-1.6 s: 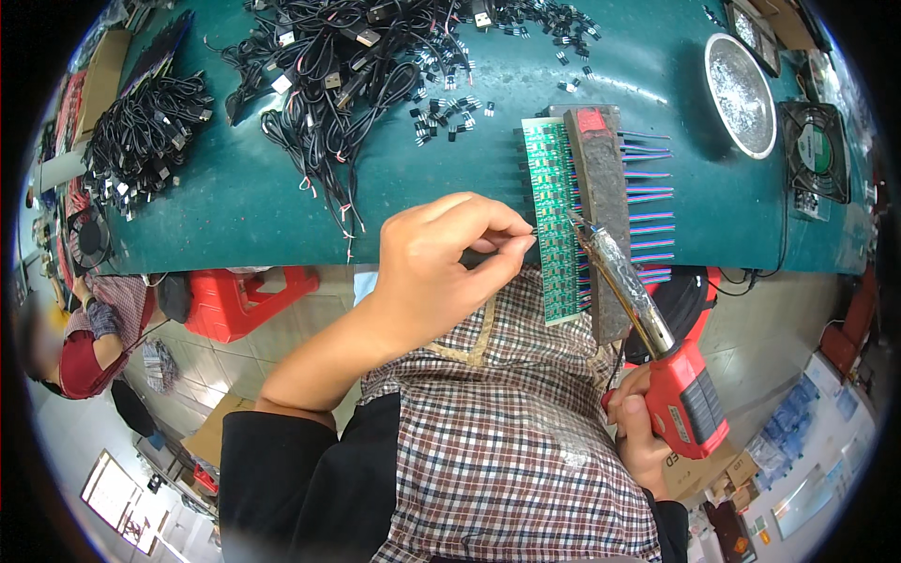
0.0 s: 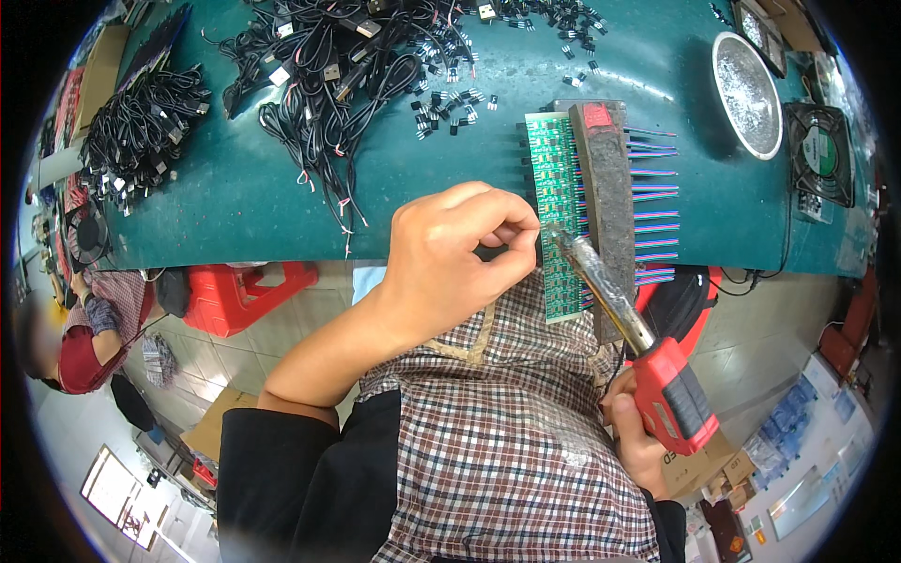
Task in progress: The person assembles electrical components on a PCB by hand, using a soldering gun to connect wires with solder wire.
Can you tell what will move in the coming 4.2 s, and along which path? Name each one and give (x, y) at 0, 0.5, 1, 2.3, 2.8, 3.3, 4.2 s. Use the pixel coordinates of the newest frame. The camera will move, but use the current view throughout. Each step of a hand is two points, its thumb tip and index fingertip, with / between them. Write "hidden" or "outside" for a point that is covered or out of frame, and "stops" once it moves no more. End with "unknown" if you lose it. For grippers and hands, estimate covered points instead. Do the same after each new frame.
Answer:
red soldering gun: (659, 363) (656, 366) (664, 365) (675, 367) (832, 337) (816, 282) (692, 379)
small black three-pin component: hidden hidden hidden hidden hidden (463, 121) (534, 232)
right hand: (601, 403)/(610, 386) (599, 406)/(607, 388) (604, 403)/(613, 387) (623, 394)/(624, 392) (779, 325)/(770, 307) (768, 292)/(771, 281) (628, 402)/(646, 378)

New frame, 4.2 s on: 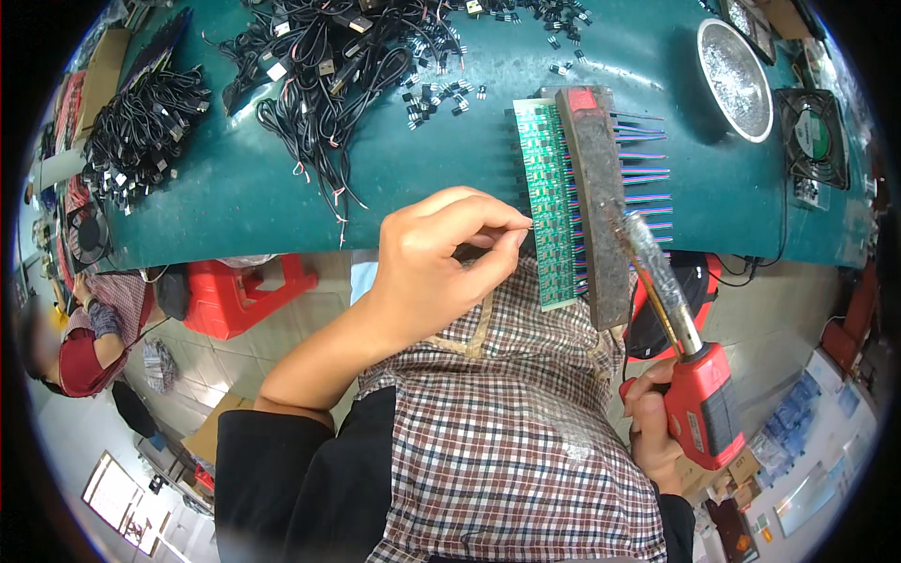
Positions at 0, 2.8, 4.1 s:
red soldering gun: (697, 373) (675, 365) (673, 365)
left hand: (516, 235)/(519, 223) (484, 187)/(485, 180) (477, 169)/(473, 163)
right hand: (632, 398)/(650, 373) (622, 394)/(621, 396) (620, 395)/(620, 396)

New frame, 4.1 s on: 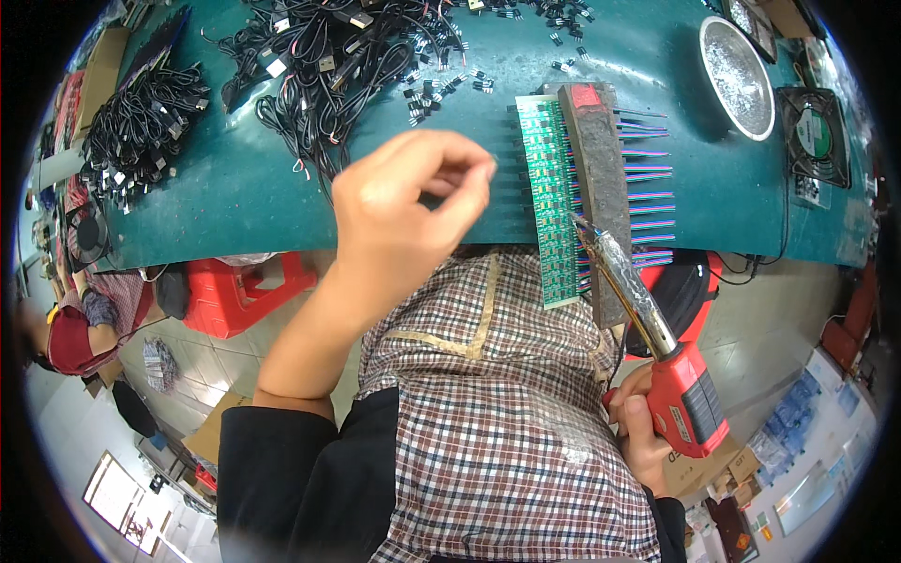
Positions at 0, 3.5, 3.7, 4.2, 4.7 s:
small black three-pin component: (494, 159) (538, 238) (539, 238) hidden hidden
left hand: (479, 167)/(475, 161) (521, 246)/(522, 236) (520, 245)/(522, 235) (423, 124)/(409, 119) (425, 140)/(419, 129)

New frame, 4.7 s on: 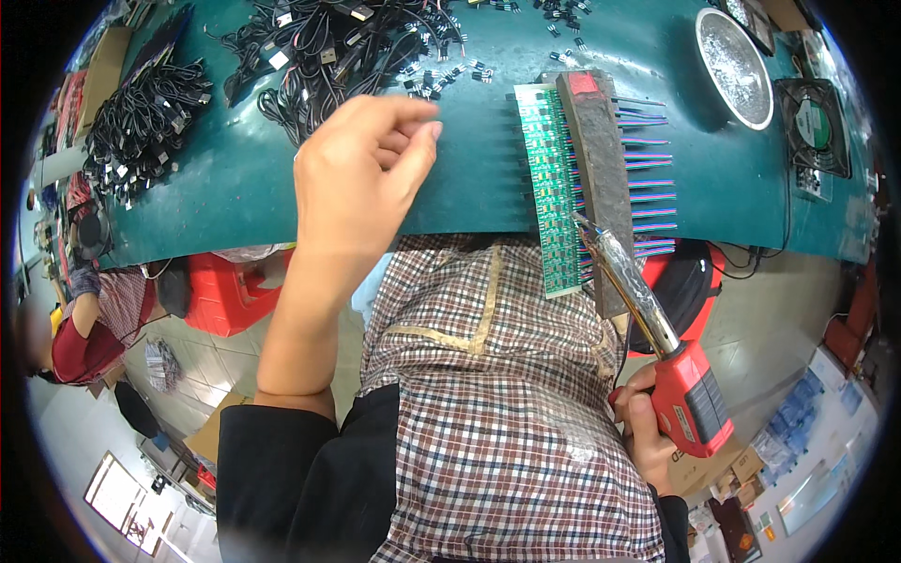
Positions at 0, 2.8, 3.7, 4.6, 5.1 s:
red soldering gun: (681, 367) (657, 368) (680, 371) stops
left hand: (426, 132)/(420, 121) (524, 248)/(525, 238) (475, 158)/(484, 147) (448, 97)/(451, 84) (453, 109)/(447, 105)
right hand: (623, 399)/(632, 385) (604, 408)/(612, 391) (629, 399)/(624, 403) stops

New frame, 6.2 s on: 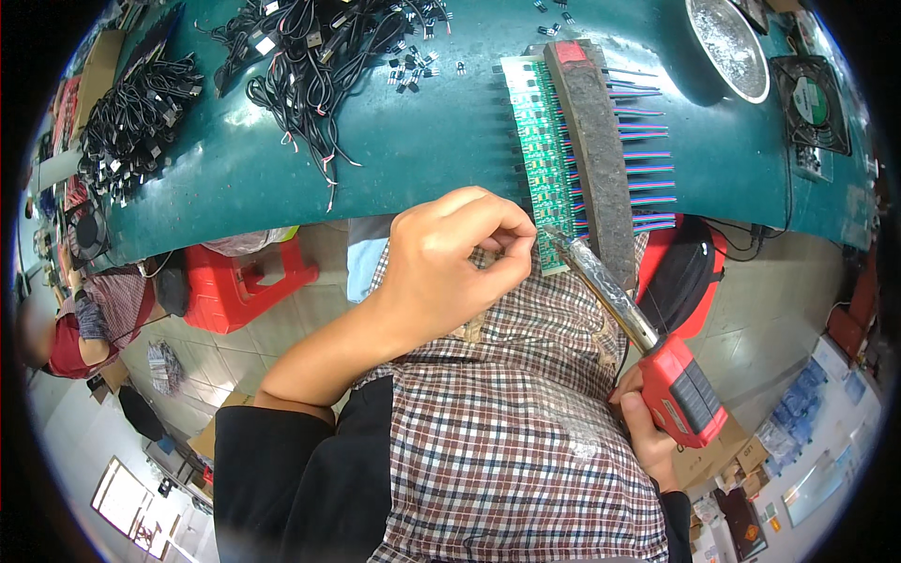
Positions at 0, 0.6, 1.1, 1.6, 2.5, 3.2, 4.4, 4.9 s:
small black three-pin component: (460, 68) (460, 68) (460, 68) (460, 68) (467, 66) (532, 251) (537, 245) (537, 245)

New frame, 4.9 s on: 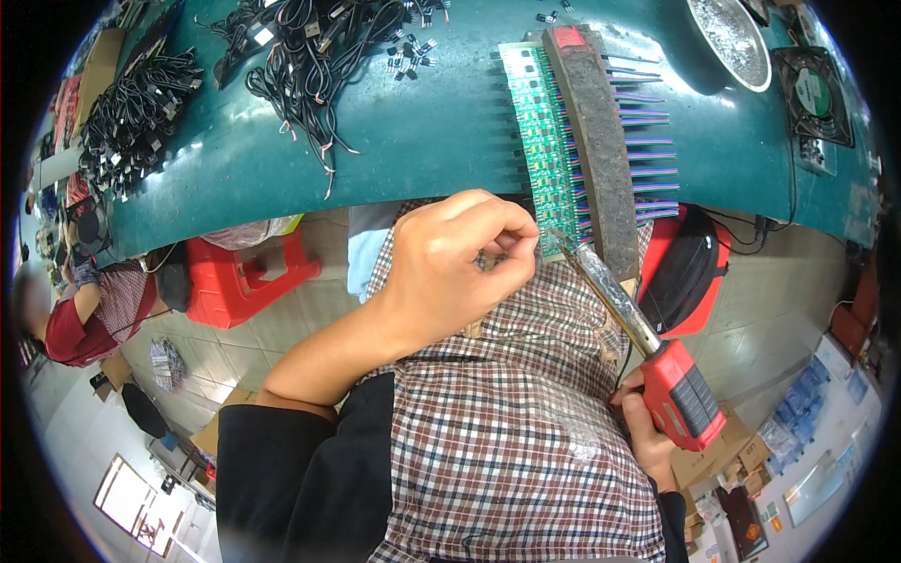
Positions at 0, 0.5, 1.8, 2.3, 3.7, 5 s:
red soldering gun: (667, 365) (672, 363) (666, 354) (670, 352) (680, 348) (669, 360)
small black three-pin component: hidden hidden hidden hidden (409, 70) (533, 245)
left hand: (519, 242)/(525, 229) (517, 240)/(523, 230) (521, 233)/(516, 226) (516, 234)/(519, 223) (402, 83)/(394, 77) (513, 250)/(515, 242)
right hand: (614, 397)/(625, 382) (610, 402)/(621, 384) (614, 388)/(620, 373) (614, 388)/(623, 374) (630, 374)/(629, 381) (615, 390)/(620, 382)

